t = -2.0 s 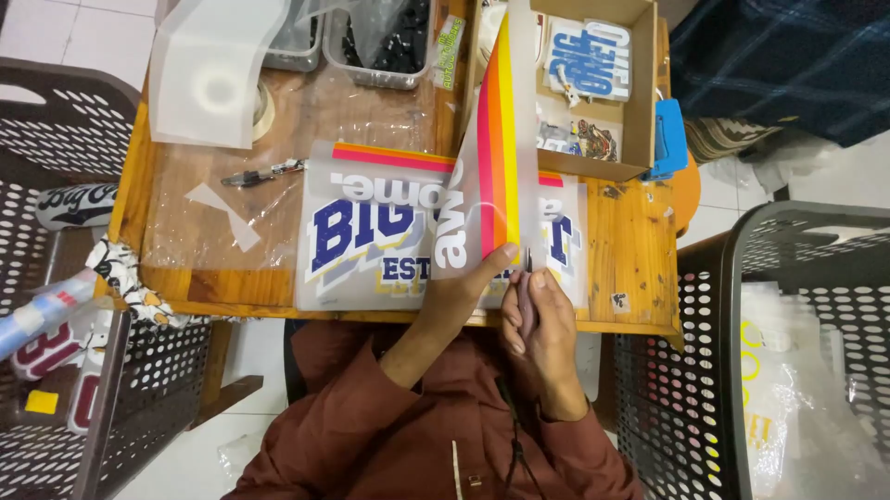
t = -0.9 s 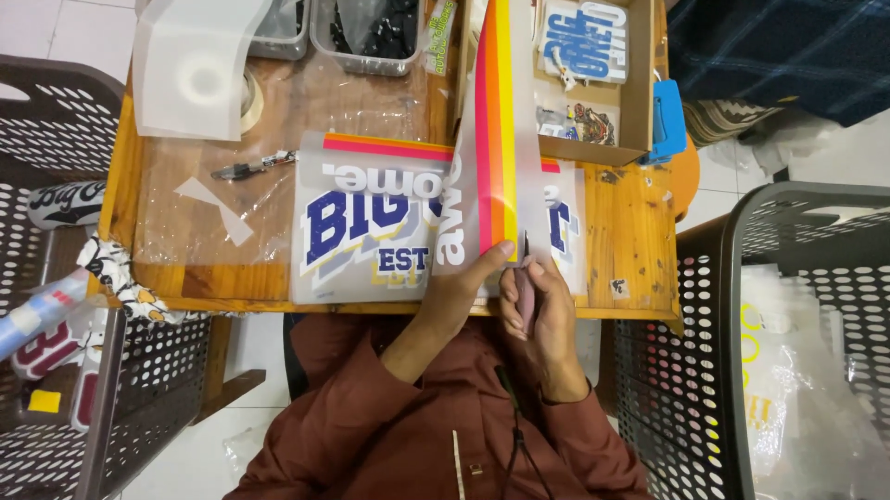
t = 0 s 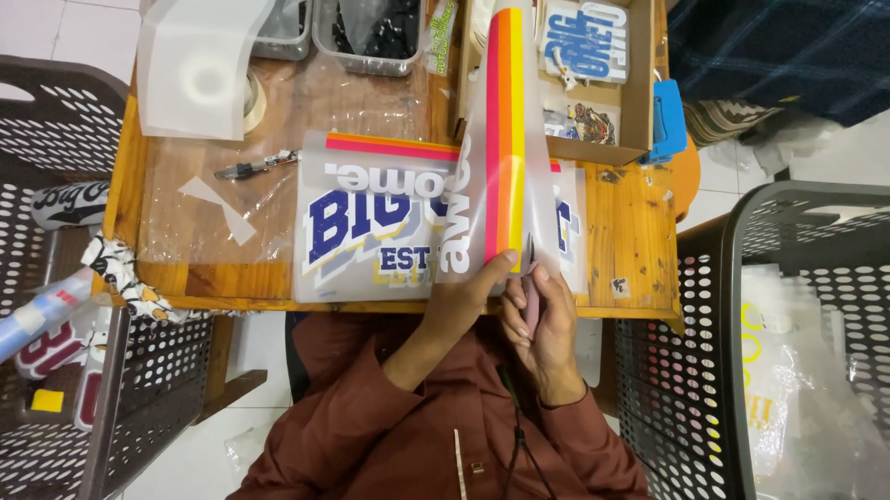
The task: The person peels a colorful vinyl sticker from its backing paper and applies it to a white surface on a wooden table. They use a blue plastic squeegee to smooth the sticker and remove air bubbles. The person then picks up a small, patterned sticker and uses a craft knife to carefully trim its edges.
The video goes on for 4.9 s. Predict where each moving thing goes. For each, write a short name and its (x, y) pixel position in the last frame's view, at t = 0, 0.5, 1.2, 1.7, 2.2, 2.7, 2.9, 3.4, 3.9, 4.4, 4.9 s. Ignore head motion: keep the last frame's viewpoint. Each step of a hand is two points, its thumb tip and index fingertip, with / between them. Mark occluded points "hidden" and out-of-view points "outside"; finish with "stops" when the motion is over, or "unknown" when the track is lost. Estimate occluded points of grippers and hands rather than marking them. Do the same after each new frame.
translucent striped "awesome." sticker sheet: (498, 147) (488, 154) (504, 144) (512, 125) (506, 142) (506, 145) (509, 150) (509, 154) (514, 159) (516, 159) (521, 169)
mauve-handled thread snips: (531, 290) (555, 285) (539, 283) (535, 276) (533, 282) (532, 282) (535, 284) (536, 287) (538, 288) (538, 287) (545, 284)
left hand: (531, 248)/(513, 270) (509, 234)/(501, 240) (522, 249)/(509, 214) (511, 253)/(489, 190) (503, 251)/(503, 204) (497, 253)/(498, 196) (495, 258)/(501, 200) (496, 260)/(496, 198) (505, 265)/(508, 198) (503, 265)/(508, 196) (504, 272)/(509, 202)
right hand: (539, 274)/(525, 279) (570, 271)/(538, 261) (552, 267)/(516, 265) (548, 262)/(529, 261) (546, 269)/(522, 265) (547, 272)/(522, 272) (548, 274)/(525, 278) (553, 277)/(524, 285) (558, 280)/(531, 291) (556, 283)/(528, 294) (562, 278)/(531, 287)

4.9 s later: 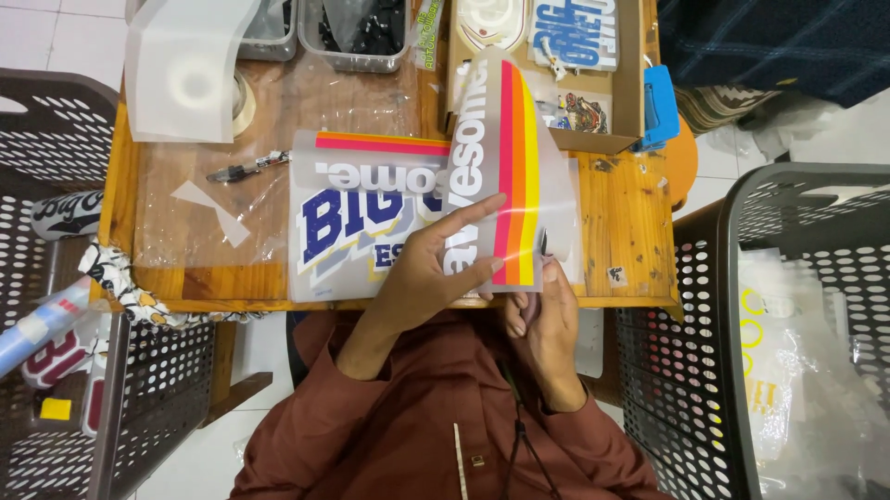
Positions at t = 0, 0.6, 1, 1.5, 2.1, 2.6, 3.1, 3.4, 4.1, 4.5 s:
translucent striped "awesome." sticker sheet: (506, 161) (515, 164) (515, 166) (519, 170) (524, 176) (530, 179) (538, 186) (539, 189) (546, 198) (547, 202)
mauve-handled thread snips: (538, 276) (545, 272) (546, 270) (550, 264) (557, 256) (560, 256) (566, 255) (568, 252) (575, 247) (579, 243)
left hand: (493, 265)/(496, 194) (499, 273)/(503, 198) (501, 275)/(506, 200) (502, 274)/(509, 201) (509, 280)/(515, 208) (515, 287)/(523, 213) (521, 296)/(530, 222) (521, 299)/(530, 225) (526, 305)/(537, 233) (525, 313)/(538, 239)
right hand: (555, 270)/(524, 280) (560, 269)/(529, 279) (561, 267)/(527, 283) (566, 265)/(530, 278) (570, 264)/(534, 269) (576, 265)/(537, 265) (582, 263)/(545, 262) (581, 267)/(544, 267) (587, 264)/(547, 266) (589, 263)/(551, 256)

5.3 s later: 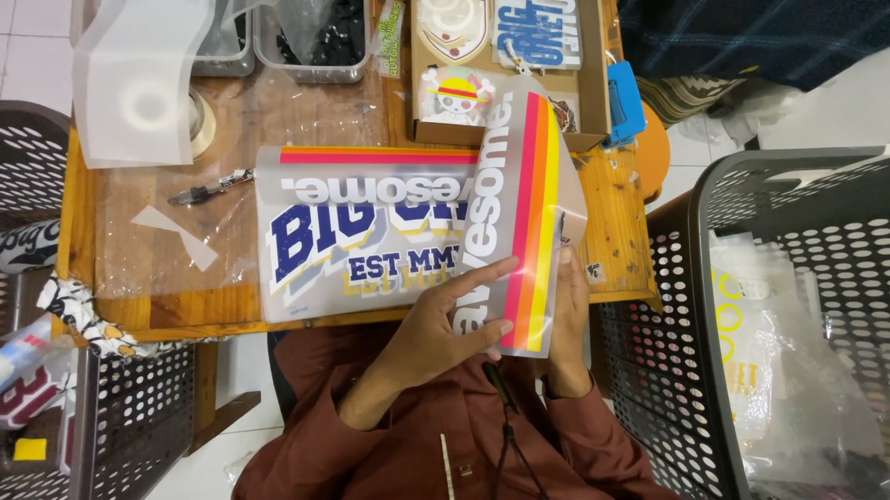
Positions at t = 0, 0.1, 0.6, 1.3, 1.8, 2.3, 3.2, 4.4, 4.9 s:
translucent striped "awesome." sticker sheet: (524, 215) (525, 217) (528, 221) (537, 229) (541, 233) (543, 233) (546, 241) (550, 250) (551, 252)
mauve-handled thread snips: (560, 243) (561, 243) (564, 242) (572, 239) (577, 238) (579, 235) (581, 234) (590, 233) (590, 233)
left hand: (513, 325)/(522, 250) (510, 329)/(520, 254) (514, 333)/(521, 256) (517, 342)/(527, 273) (521, 348)/(531, 289) (520, 354)/(534, 294) (520, 363)/(533, 306) (528, 375)/(534, 311) (528, 377)/(539, 315)
right hand: (571, 262)/(534, 263) (571, 260)/(536, 263) (577, 252)/(536, 258) (583, 253)/(541, 251) (581, 247)/(541, 261) (586, 243)/(548, 243) (586, 242)/(549, 255) (595, 244)/(556, 264) (598, 240)/(556, 249)

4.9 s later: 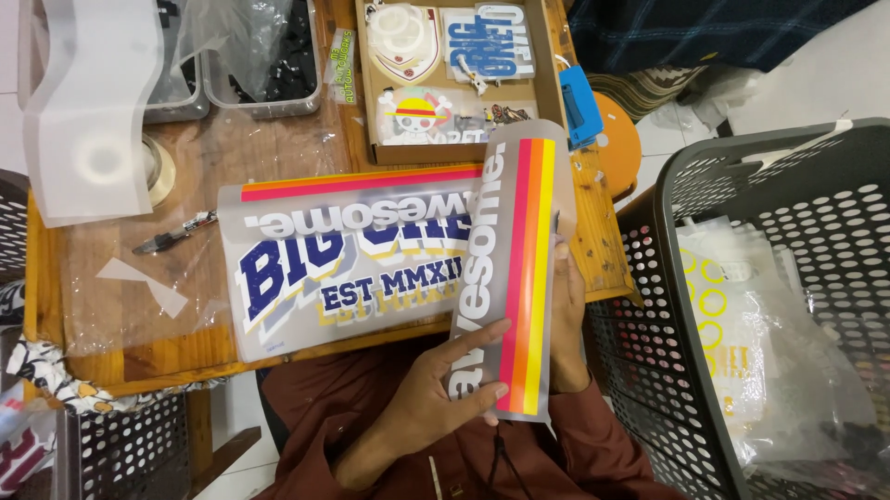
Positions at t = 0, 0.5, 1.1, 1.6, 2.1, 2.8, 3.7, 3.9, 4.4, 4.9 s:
translucent striped "awesome." sticker sheet: (516, 264) (518, 266) (522, 267) (512, 262) (522, 284) (510, 286) (515, 295) (517, 296) (518, 296) (523, 301)
mauve-handled thread snips: (555, 240) (557, 239) (563, 242) (556, 249) (563, 255) (553, 257) (560, 258) (566, 255) stops
left hand: (505, 392)/(510, 327) (505, 393)/(510, 333) (508, 396)/(517, 338) (476, 277)/(482, 238) (508, 301)/(512, 223) (500, 309)/(501, 232) (499, 316)/(504, 239) (499, 319)/(505, 245) (501, 321)/(505, 245) (504, 329)/(512, 252)
right hand: (561, 247)/(525, 258) (562, 247)/(527, 259) (570, 245)/(536, 241) (575, 244)/(531, 270) (578, 256)/(534, 258) (567, 267)/(526, 267) (575, 266)/(536, 272) (581, 261)/(537, 271) (579, 262)/(541, 280) (584, 264)/(542, 272)

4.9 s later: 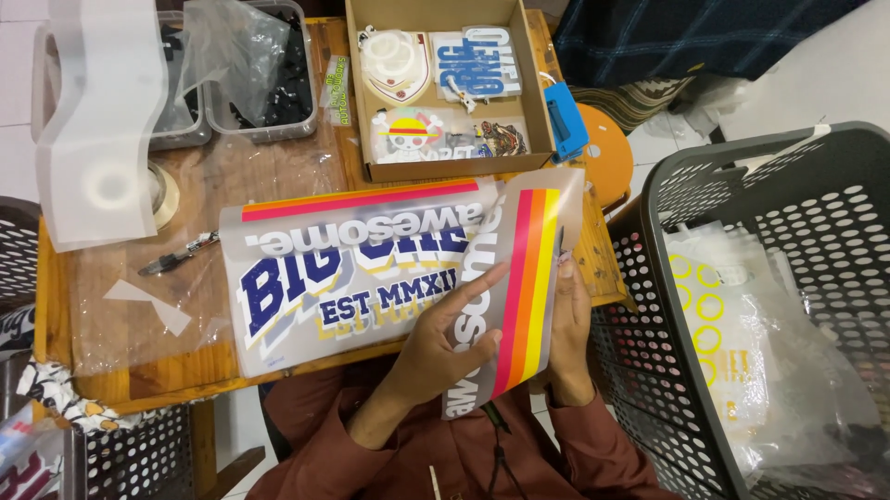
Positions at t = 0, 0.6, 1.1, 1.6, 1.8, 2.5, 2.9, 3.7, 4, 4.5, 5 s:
translucent striped "awesome." sticker sheet: (513, 306) (518, 311) (521, 318) (521, 320) (521, 321) (520, 327) (519, 327) (516, 326) (508, 323) stops
mauve-handled thread snips: (560, 258) (565, 257) (570, 256) (573, 255) (571, 255) (575, 249) (574, 248) (572, 236) (561, 235) (560, 238) (558, 243)
left hand: (496, 334)/(502, 259) (505, 343)/(507, 276) (508, 350)/(511, 283) (506, 353)/(513, 287) (506, 353)/(511, 288) (506, 354)/(512, 292) (507, 357)/(513, 293) (502, 354)/(509, 291) (497, 344)/(502, 285) stops
right hand: (574, 269)/(533, 278) (570, 265)/(543, 285) (576, 266)/(542, 279) (577, 263)/(545, 275) (575, 262)/(547, 283) (580, 256)/(547, 263) (577, 256)/(547, 271) (578, 243)/(546, 245) (568, 236)/(539, 243) stops

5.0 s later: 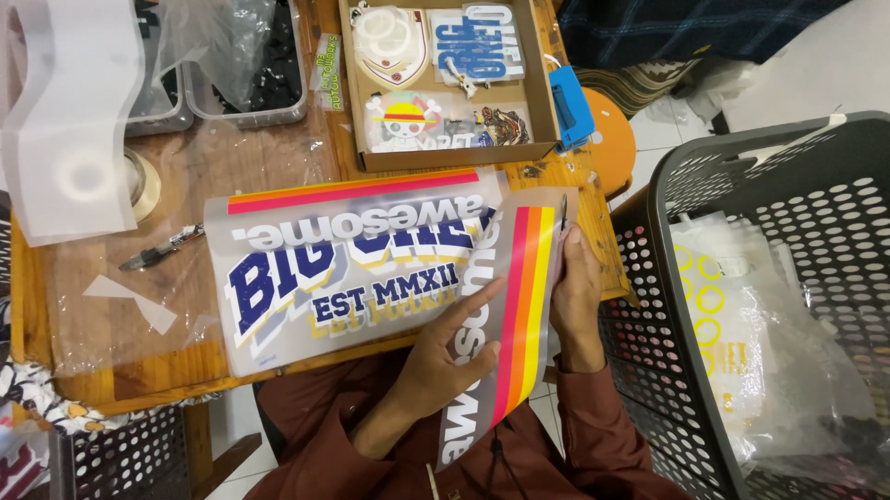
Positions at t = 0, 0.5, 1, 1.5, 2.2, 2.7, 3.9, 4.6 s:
translucent striped "awesome." sticker sheet: (509, 324) (506, 321) (508, 328) (474, 328) (453, 328) (401, 325) (377, 354) (391, 348)
mauve-handled thread snips: (562, 239) (560, 251) (572, 254) (551, 250) (523, 245) (459, 228) (429, 254) (437, 240)
left hand: (497, 345)/(502, 282) (496, 344)/(495, 281) (497, 352)/(503, 288) (480, 316)/(483, 273) (459, 283)/(459, 239) (395, 271)/(380, 220) (374, 313)/(339, 244) (378, 307)/(344, 242)
right hand: (573, 230)/(542, 241) (574, 256)/(546, 236) (584, 251)/(556, 254) (551, 249)/(538, 248) (514, 247)/(507, 247) (447, 221)/(444, 229) (440, 245)/(402, 227) (454, 229)/(439, 267)

